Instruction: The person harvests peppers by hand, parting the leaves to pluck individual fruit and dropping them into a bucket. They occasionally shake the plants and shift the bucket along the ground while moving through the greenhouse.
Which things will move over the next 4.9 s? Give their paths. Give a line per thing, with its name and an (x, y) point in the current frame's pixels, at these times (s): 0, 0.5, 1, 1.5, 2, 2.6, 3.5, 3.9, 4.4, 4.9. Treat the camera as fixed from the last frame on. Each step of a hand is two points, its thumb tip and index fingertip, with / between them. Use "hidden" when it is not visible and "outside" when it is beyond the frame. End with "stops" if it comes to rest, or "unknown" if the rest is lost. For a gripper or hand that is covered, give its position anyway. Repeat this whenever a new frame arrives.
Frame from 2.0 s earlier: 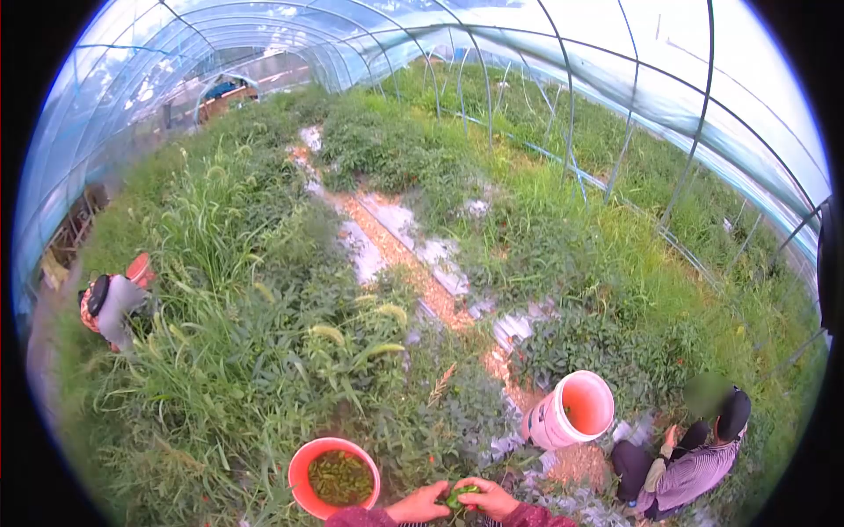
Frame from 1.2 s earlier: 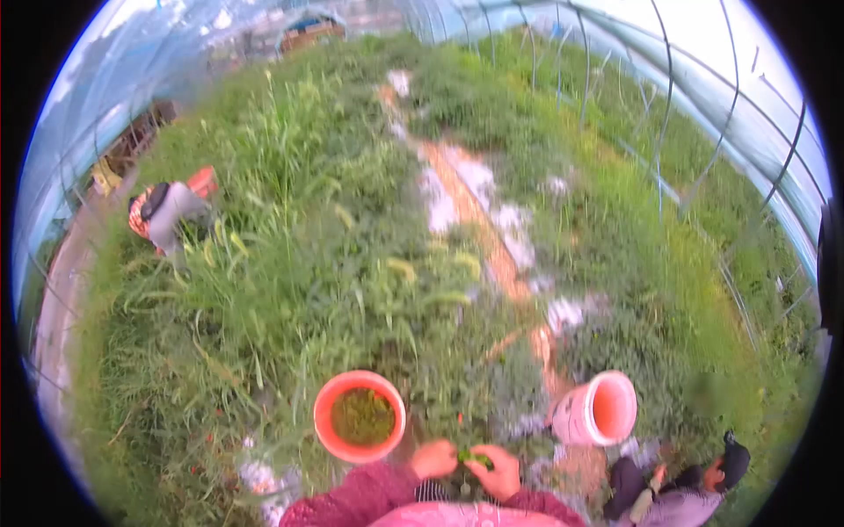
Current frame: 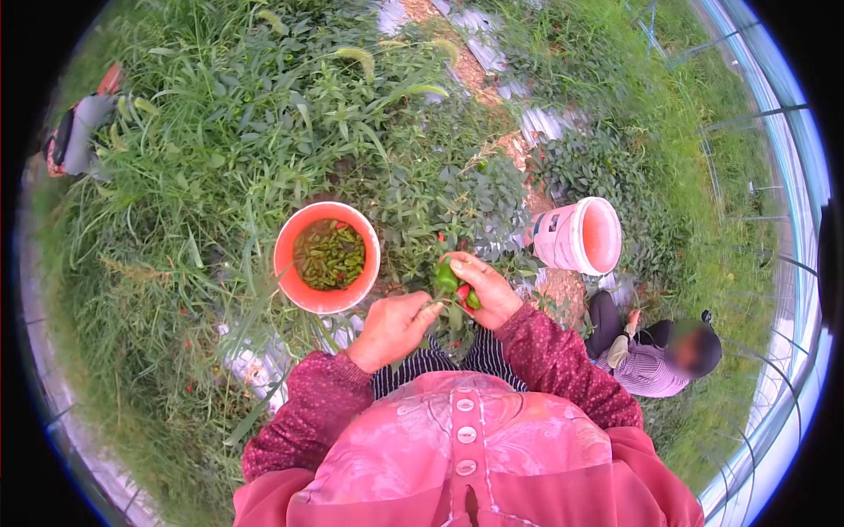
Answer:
handful of green and red peppers: (456, 286) (449, 285) (453, 274) (336, 256) hidden hidden hidden hidden hidden hidden
leafy pepper plant: (433, 244) (433, 244) (433, 244) (433, 244) (433, 244) (433, 244) (481, 222) (482, 227) stops
left hand: (437, 308)/(427, 312) (444, 316)/(423, 320) (398, 314)/(388, 304) (367, 350)/(359, 339) (486, 191)/(483, 186) (474, 217)/(469, 214) (461, 219)/(465, 217) (482, 227)/(474, 225) (509, 232)/(506, 219) (498, 236)/(488, 225)
right hand: (453, 262)/(443, 260) (437, 265)/(437, 258) (448, 253)/(446, 251) (396, 281)/(389, 271) (470, 300)/(466, 295) (536, 248)/(533, 244) (485, 228)/(480, 224) (476, 235)/(477, 224) (478, 236)/(477, 227) (474, 247)/(476, 230)

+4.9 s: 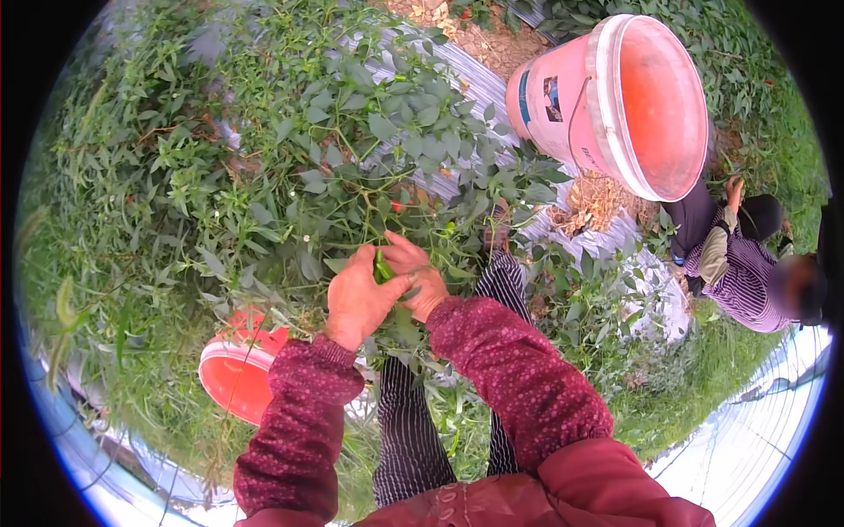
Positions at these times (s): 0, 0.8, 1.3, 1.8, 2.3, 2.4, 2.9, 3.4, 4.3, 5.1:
handful of green peppers: (382, 269) (390, 208) hidden hidden hidden hidden hidden hidden hidden (264, 301)
small bunch of red and green peppers: (397, 207) (397, 207) (397, 207) (412, 217) (341, 194) (334, 192) (332, 201) hidden hidden hidden
leafy pepper plant: (393, 244) (409, 244) (393, 240) (378, 234) (364, 236) (359, 236) (348, 236) (360, 221) (353, 235) (352, 274)
left hand: (409, 280)/(380, 259) (397, 216)/(397, 194) (395, 265)/(396, 248) (402, 270)/(404, 251) (418, 272)/(414, 253) (416, 273)/(416, 252) (412, 274)/(415, 260) (420, 287)/(422, 277) (421, 292)/(416, 264) (267, 308)/(263, 291)
right hand: (389, 293)/(373, 265) (381, 285)/(370, 267) (422, 222)/(416, 222) (402, 221)/(405, 218) (345, 197)/(343, 193) (337, 202)/(341, 195) (330, 210)/(342, 201) (277, 270)/(260, 265) (289, 317)/(280, 307) (316, 332)/(312, 328)

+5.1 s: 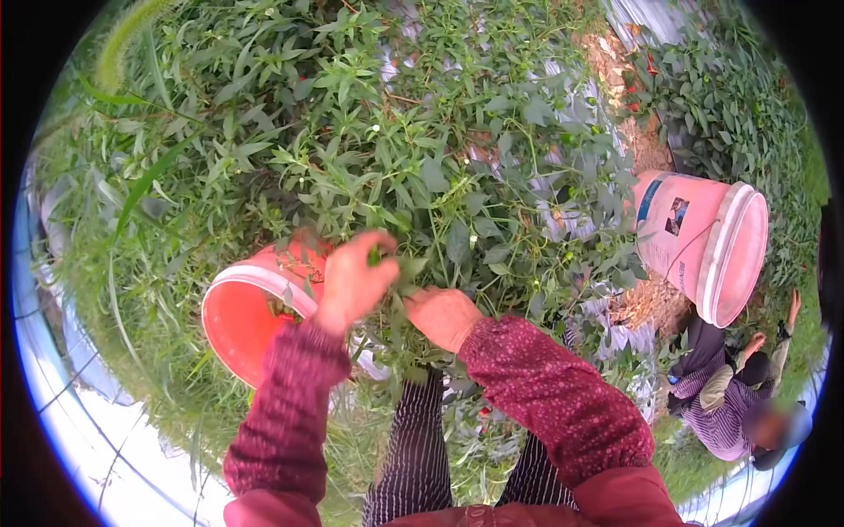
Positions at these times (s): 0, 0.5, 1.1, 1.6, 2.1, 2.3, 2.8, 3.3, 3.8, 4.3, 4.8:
handful of green peppers: (377, 254) hidden hidden (378, 420) (266, 526) outside outside outside (265, 383) hidden hidden
small bunch of red and green peppers: hidden hidden hidden (454, 498) outside outside outside outside (255, 465) hidden hidden
leafy pepper plant: (455, 250) (455, 250) (455, 250) (455, 250) (455, 250) (455, 250) (455, 250) (455, 250) (455, 250) (455, 250) (471, 289)
left hand: (388, 265)/(391, 244) (388, 253)/(402, 234) (376, 357)/(378, 347) (386, 438)/(380, 409) outside outside outside outside (267, 395)/(253, 371) (411, 356)/(413, 341) (430, 265)/(432, 248)
right hand: (416, 316)/(410, 310) (414, 329)/(410, 321) (471, 401)/(470, 388) (454, 494)/(457, 476) outside outside outside outside/(527, 500) (270, 468)/(283, 423) (485, 318)/(488, 305) (471, 325)/(479, 313)

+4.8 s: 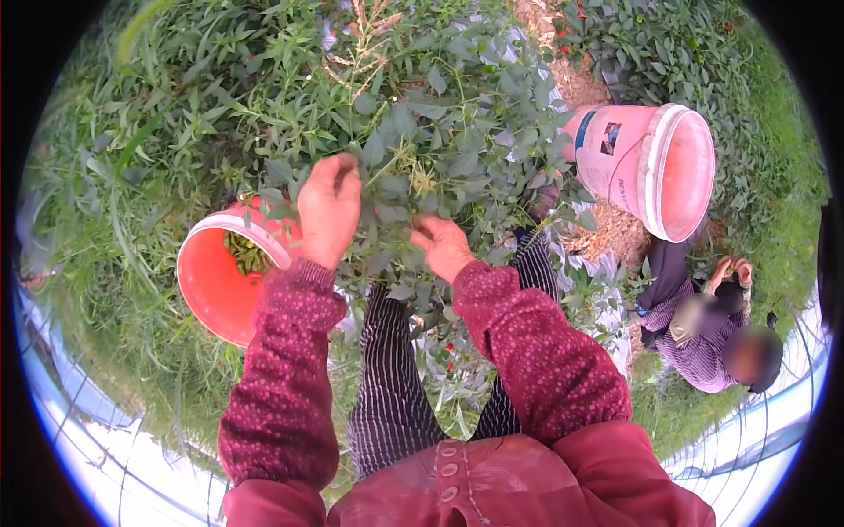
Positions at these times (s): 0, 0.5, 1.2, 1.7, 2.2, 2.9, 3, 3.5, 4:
leafy pepper plant: (409, 211) (412, 218) (382, 213) (379, 233) (367, 233) (350, 225) (350, 227) (358, 236) (374, 237)
tall grass stalk with brown seed head: (369, 40) (502, 284) (351, 69) (531, 109) (453, 63) stops
left hand: (356, 173)/(357, 161) (440, 258)/(440, 234) (401, 250)/(401, 210) (328, 254)/(348, 228) (348, 233)/(344, 225) (331, 236)/(337, 224) (333, 237)/(339, 224) (341, 246)/(345, 233) (356, 261)/(362, 241)
right hand: (407, 235)/(415, 227) (473, 261)/(461, 253) (417, 237)/(401, 220) (470, 215)/(461, 212) (397, 231)/(382, 219) (353, 245)/(348, 225) (355, 247)/(350, 225) (371, 244)/(372, 228) (374, 265)/(376, 257)

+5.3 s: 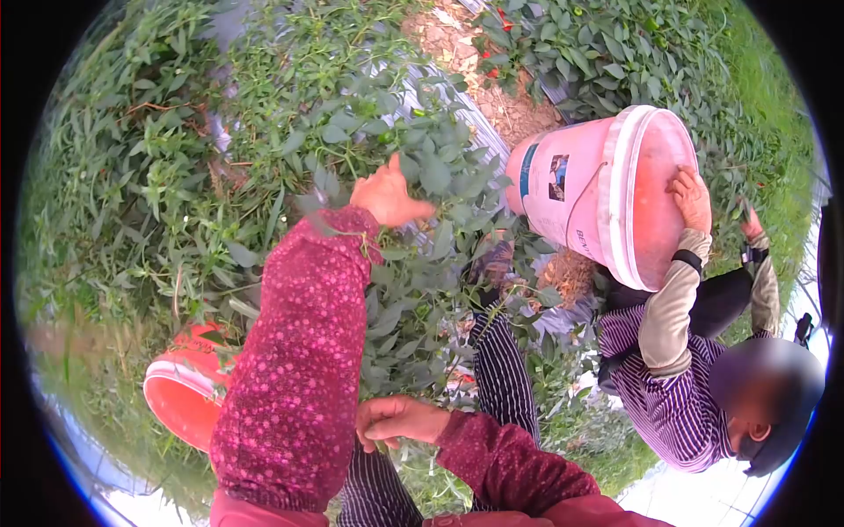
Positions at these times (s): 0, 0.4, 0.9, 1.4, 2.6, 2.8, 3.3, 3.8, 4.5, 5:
leafy pepper plant: (415, 250) (392, 248) (333, 313) (324, 339) (336, 345) (341, 338) (361, 332) (354, 342) (347, 347) (334, 345)
left hand: (424, 207)/(401, 175) (361, 275)/(359, 257) (278, 298)/(294, 285) (318, 343)/(321, 314) (301, 337)/(316, 305) (260, 341)/(281, 321) (340, 361)/(349, 347) (331, 374)/(320, 359) (314, 334)/(331, 323) (355, 429)/(345, 406)
right hand: (372, 434)/(352, 428) (393, 415)/(371, 410) (415, 327)/(404, 311) (336, 366)/(327, 344) (354, 359)/(341, 345) (331, 377)/(327, 377) (340, 378)/(334, 362) (358, 365)/(349, 360) (361, 374)/(343, 362) (337, 383)/(339, 375)

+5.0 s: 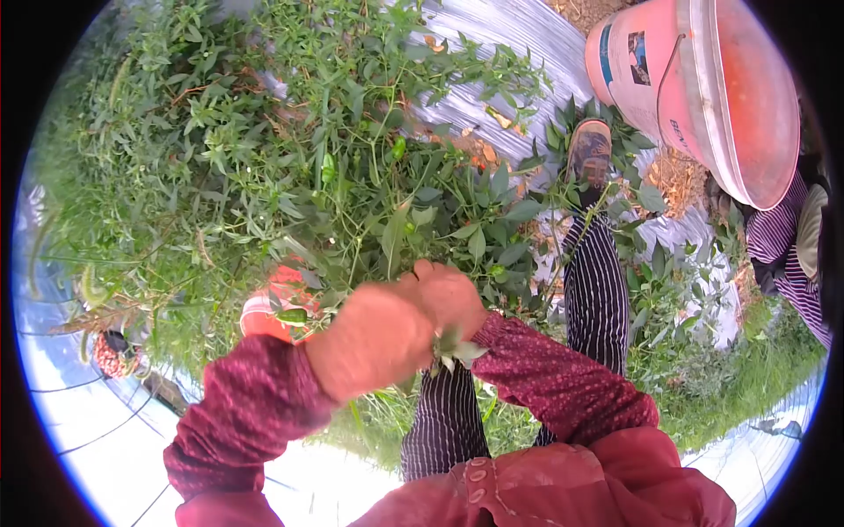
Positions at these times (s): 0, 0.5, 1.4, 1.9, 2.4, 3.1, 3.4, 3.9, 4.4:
leafy pepper plant: (409, 257) (418, 248) (418, 244) (421, 243) (417, 242) (414, 232) (405, 240) (389, 240) (415, 251)
small leafy sprig: (451, 349) (349, 117) hidden hidden hidden hidden hidden hidden hidden
green pepper: (398, 149) (398, 149) (398, 149) (398, 149) (398, 149) (396, 150) (339, 150) hidden hidden
left hand: (420, 347)/(410, 321) (372, 155)/(376, 159) (404, 285)/(389, 269) (407, 281)/(409, 246) (368, 224)/(380, 183) (407, 174)/(404, 161) (371, 147)/(368, 148) (349, 184)/(337, 169) (371, 308)/(377, 271)
right hand: (412, 298)/(416, 289) (422, 298)/(426, 290) (417, 302)/(415, 274) (422, 298)/(411, 276) (419, 299)/(417, 290) (421, 303)/(414, 287) (420, 306)/(415, 296) (419, 303)/(415, 291) (410, 296)/(405, 253)

